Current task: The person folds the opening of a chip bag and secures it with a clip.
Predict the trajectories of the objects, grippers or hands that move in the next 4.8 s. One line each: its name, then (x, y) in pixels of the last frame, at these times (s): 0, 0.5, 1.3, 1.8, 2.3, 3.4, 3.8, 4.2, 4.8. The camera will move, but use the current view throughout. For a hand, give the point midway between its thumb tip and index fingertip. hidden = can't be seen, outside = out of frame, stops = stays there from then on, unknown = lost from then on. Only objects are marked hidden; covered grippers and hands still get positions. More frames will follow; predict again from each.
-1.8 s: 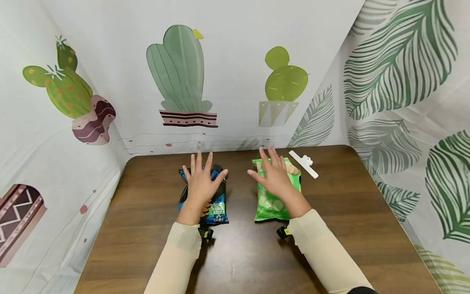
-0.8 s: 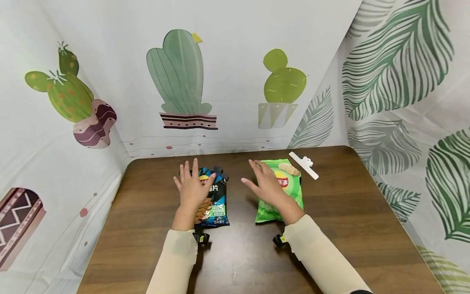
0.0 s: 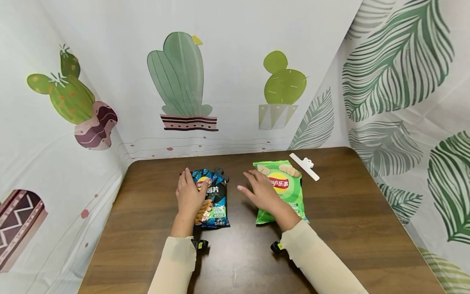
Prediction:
left hand: (198, 175) (194, 178) (188, 182) stops
right hand: (243, 180) (239, 186) (234, 194) (229, 199) (227, 200) (229, 197) (230, 195) (232, 191) (233, 193)

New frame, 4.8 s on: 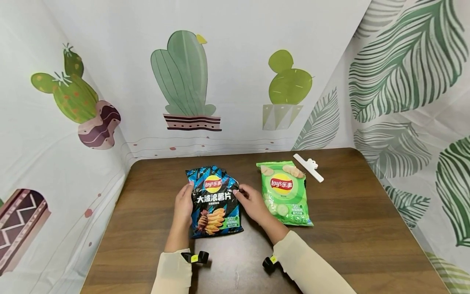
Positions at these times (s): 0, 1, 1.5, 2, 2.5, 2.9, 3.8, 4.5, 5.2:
left hand: (193, 183) (195, 184) (185, 177) (184, 167) (198, 163) (211, 168) (211, 172) (211, 175) (211, 177)
right hand: (236, 194) (239, 187) stops

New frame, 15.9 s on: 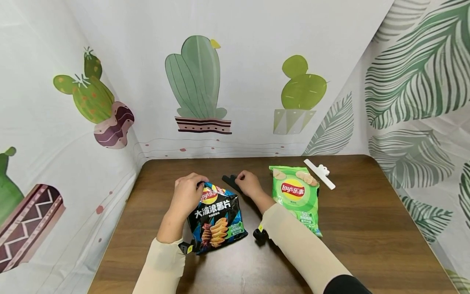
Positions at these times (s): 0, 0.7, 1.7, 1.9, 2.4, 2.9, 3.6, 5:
left hand: (207, 183) (209, 184) (211, 183) (211, 183) (213, 184) (214, 184) stops

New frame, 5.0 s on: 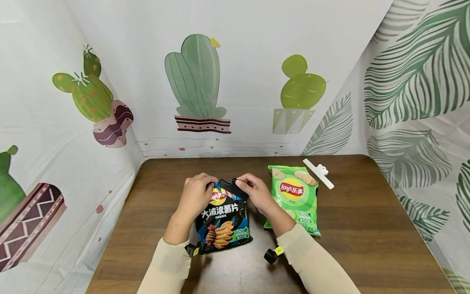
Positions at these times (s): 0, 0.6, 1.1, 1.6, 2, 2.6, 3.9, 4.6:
blue and black chip bag: (222, 215) (223, 215) (224, 215) (224, 215) (224, 215) (225, 214) (227, 211) (229, 207)
left hand: (217, 183) (217, 182) (218, 181) (218, 181) (218, 181) (213, 177) (199, 182) (209, 194)

